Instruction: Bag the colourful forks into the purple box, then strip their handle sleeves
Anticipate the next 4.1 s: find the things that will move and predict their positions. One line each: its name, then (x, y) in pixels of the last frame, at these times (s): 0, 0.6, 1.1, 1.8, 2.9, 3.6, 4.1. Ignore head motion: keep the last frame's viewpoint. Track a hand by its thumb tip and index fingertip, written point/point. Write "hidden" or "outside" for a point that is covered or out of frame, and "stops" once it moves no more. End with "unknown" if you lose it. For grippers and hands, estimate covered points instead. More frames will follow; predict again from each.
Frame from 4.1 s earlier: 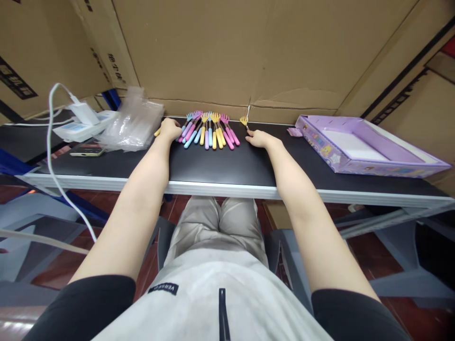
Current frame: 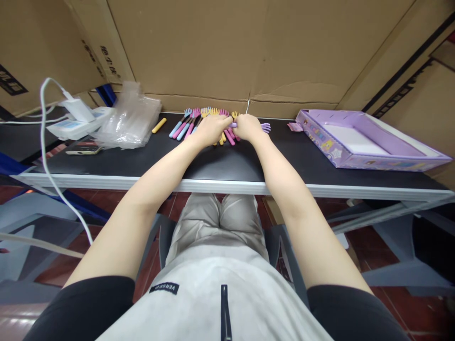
purple fork: (250, 126) (247, 121) (249, 116) (249, 116) (257, 118) (270, 119) (267, 121)
purple handle sleeve: (233, 125) (228, 119) (227, 117) (226, 117) (217, 120) (173, 101) (169, 115)
left hand: (223, 127)/(229, 129) (220, 123)/(226, 121) (223, 120)/(223, 121) (226, 121)/(222, 122) (222, 123)/(211, 126) (175, 111)/(174, 105) (177, 130)/(172, 122)
right hand: (234, 127)/(234, 131) (232, 121)/(232, 123) (233, 115)/(233, 116) (234, 114)/(234, 116) (249, 115)/(247, 116) (265, 119)/(264, 121) (260, 121)/(258, 122)

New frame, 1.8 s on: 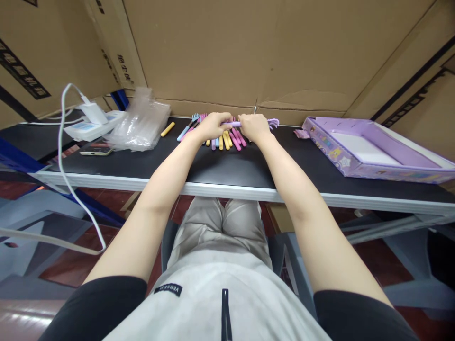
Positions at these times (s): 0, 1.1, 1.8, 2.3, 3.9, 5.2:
purple fork: (256, 123) (264, 125) (277, 126) (273, 128) (254, 134) (252, 129)
purple handle sleeve: (234, 124) (225, 127) (183, 107) (178, 120) (170, 131) (170, 131)
left hand: (233, 127)/(229, 128) (229, 129)/(218, 132) (184, 116)/(183, 111) (184, 135)/(180, 126) (230, 138)/(233, 142) (224, 132)/(224, 139)
right hand: (241, 120)/(241, 122) (256, 121)/(254, 123) (271, 126)/(271, 128) (267, 128)/(265, 129) (243, 136)/(239, 133) (256, 128)/(257, 127)

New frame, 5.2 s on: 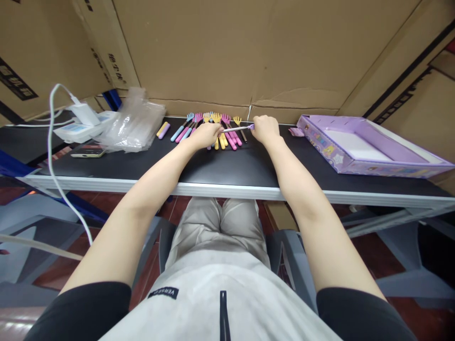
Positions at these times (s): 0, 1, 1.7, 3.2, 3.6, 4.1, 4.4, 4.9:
purple fork: (247, 127) (236, 115) (247, 127) (243, 123) stops
left hand: (219, 131)/(219, 138) (227, 124)/(224, 132) (211, 123)/(215, 129) (231, 145)/(234, 139) (228, 143)/(232, 139) (220, 139)/(222, 136) stops
right hand: (252, 126)/(253, 125) (226, 129)/(222, 128) (250, 135)/(242, 127) (236, 134)/(232, 135) (234, 135)/(231, 134) (233, 136)/(228, 138) stops

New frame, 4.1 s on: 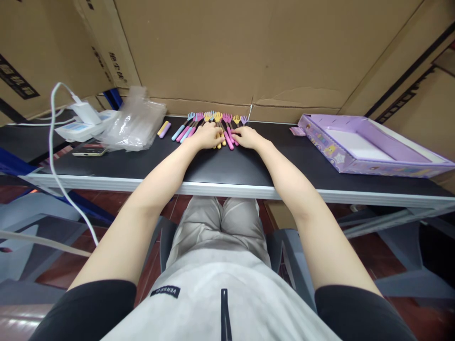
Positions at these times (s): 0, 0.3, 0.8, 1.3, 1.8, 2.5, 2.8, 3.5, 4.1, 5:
yellow fork: (220, 127) (220, 127) (220, 126) (227, 117) (235, 105) (251, 134) (252, 131) (253, 126) (253, 126) (262, 126)
yellow handle sleeve: (224, 141) (225, 141) (224, 141) hidden hidden (235, 131) (235, 129) (232, 127) (223, 131) (231, 130)
right hand: (233, 136)/(229, 138) (233, 136)/(229, 136) (233, 135)/(229, 137) (232, 135)/(229, 141) (233, 117)/(228, 97) (236, 134)/(233, 139) (236, 132)/(235, 137) (237, 123)/(237, 125) (245, 122)/(246, 126) (238, 130)/(237, 130)

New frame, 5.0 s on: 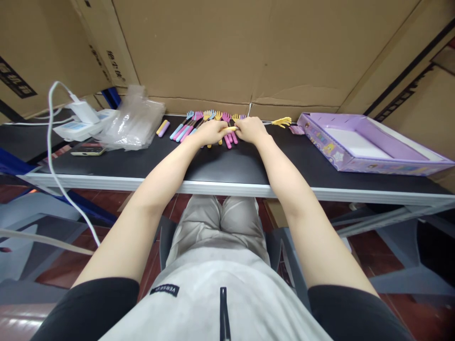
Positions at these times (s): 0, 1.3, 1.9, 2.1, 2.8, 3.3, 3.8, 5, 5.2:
yellow fork: (261, 124) (266, 126) (268, 135) (269, 135) (268, 131) (267, 132) (259, 126) (242, 122) (240, 124)
yellow handle sleeve: (230, 129) (229, 129) (215, 123) stops
left hand: (238, 130)/(223, 136) (233, 129)/(218, 134) (222, 122)/(209, 130) (222, 123)/(208, 130) (222, 122)/(209, 130) (224, 121)/(209, 131) stops
right hand: (237, 129)/(236, 129) (248, 129)/(246, 129) (247, 131)/(247, 129) (247, 133)/(246, 130) (248, 130)/(247, 125) (251, 133)/(248, 131) (252, 128)/(245, 129) (248, 132)/(236, 133) (245, 134)/(233, 135)

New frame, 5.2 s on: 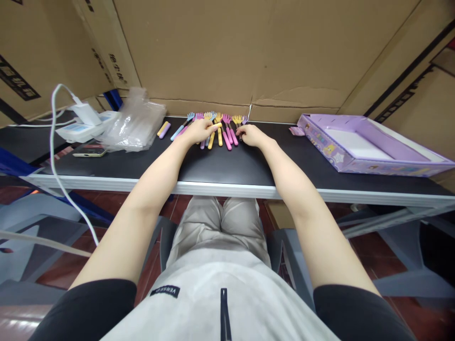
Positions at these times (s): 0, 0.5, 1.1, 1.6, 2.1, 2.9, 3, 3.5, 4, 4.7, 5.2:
yellow handle sleeve: (216, 125) (216, 124) hidden hidden hidden (166, 130) stops
yellow fork with yellow sleeve: (220, 132) (220, 132) (220, 132) (220, 132) (220, 132) (220, 132) (220, 132) (220, 132) (219, 129) (243, 114) (243, 122)
left hand: (226, 126)/(209, 132) (221, 126)/(210, 132) (190, 128)/(192, 116) (176, 135)/(169, 126) (175, 136)/(167, 126) (213, 118)/(217, 115) (214, 112)/(217, 107) (223, 133)/(219, 130) (222, 135)/(219, 127) (221, 123)/(226, 118) (224, 123)/(227, 122)
right hand: (245, 136)/(233, 136) (241, 133)/(234, 135) (239, 135)/(235, 132) (239, 136)/(236, 132) (240, 136)/(236, 132) (238, 127)/(235, 127) (237, 119)/(235, 117) (247, 122)/(241, 119) (246, 124)/(240, 120) (234, 120)/(229, 110) (232, 124)/(229, 125)

